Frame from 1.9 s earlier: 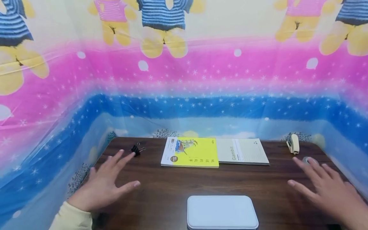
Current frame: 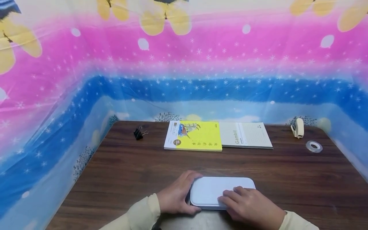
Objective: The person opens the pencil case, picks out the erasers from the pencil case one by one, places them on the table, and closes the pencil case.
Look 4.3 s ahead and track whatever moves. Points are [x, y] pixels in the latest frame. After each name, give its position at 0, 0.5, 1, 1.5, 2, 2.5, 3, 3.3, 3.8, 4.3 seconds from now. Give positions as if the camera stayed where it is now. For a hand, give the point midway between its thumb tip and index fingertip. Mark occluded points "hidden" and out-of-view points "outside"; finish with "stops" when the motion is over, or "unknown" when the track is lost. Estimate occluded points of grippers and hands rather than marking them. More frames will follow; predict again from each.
white pencil case: [223, 192] [222, 189] [222, 183] stops
beige eraser: hidden hidden [245, 188] [245, 188] [245, 188] [245, 188] [244, 188] [244, 188] [256, 176] [273, 163]
left hand: [197, 188] [192, 180] stops
right hand: [218, 199] [242, 189] [242, 152] [238, 149] [241, 147] [241, 179] [238, 184] [238, 184] [253, 173] [268, 160]

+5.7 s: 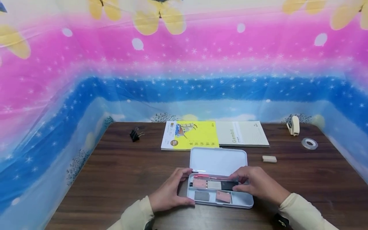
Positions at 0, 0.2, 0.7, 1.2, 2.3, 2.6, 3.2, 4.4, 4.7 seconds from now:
black eraser: [228, 185] [228, 185] [237, 179] [271, 170] stops
white eraser: [214, 185] [214, 185] [214, 185] [214, 185] [214, 185] [214, 185] [213, 184] [273, 179] [273, 179]
right hand: [225, 180] [226, 182] [237, 176] [267, 167] [239, 170] [214, 183] [212, 183] [270, 179] [263, 173]

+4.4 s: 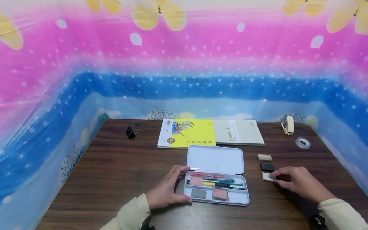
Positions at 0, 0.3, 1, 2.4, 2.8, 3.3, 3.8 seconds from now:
pink eraser: [197, 181] [197, 181] [196, 180] [273, 153] [283, 160] stops
right hand: [265, 177] [258, 171] [195, 180] [268, 154] [277, 159] [275, 158] [235, 171]

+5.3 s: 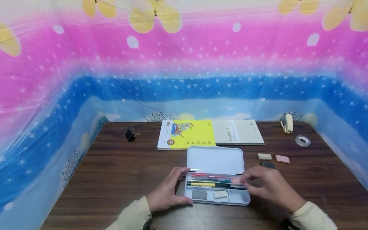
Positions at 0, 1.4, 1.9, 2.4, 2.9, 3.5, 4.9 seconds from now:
pink eraser: [237, 181] [285, 169] stops
gray eraser: [200, 194] [200, 194] [200, 194] [199, 194] [199, 194] [242, 177] [288, 179]
right hand: [238, 180] [265, 167] [203, 192] [199, 194] [199, 193] [244, 177] [247, 184]

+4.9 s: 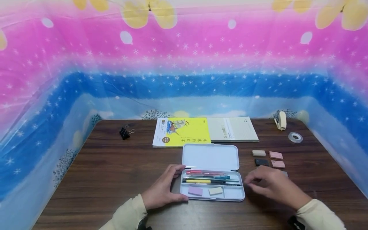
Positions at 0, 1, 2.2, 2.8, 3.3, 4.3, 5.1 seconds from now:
small cream eraser: [216, 191] [214, 193] [292, 160] stops
purple eraser: [195, 191] [195, 191] [195, 191] [195, 191] [195, 191] [195, 192] [212, 179]
right hand: [242, 181] [212, 191] [285, 159] [285, 157] [230, 172] [195, 189] [212, 177]

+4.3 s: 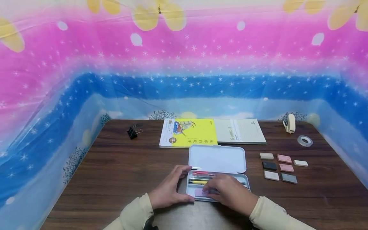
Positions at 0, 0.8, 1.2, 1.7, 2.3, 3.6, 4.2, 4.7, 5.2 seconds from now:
white pencil case: [219, 176] [218, 176] [218, 176] [218, 176] [219, 176] [219, 176] [219, 185] stops
purple eraser: [201, 193] [219, 180] [292, 167] [302, 170] stops
right hand: [201, 190] [219, 178] [287, 167] [296, 167] [292, 166] [236, 147] [243, 182] [238, 195] [237, 195]

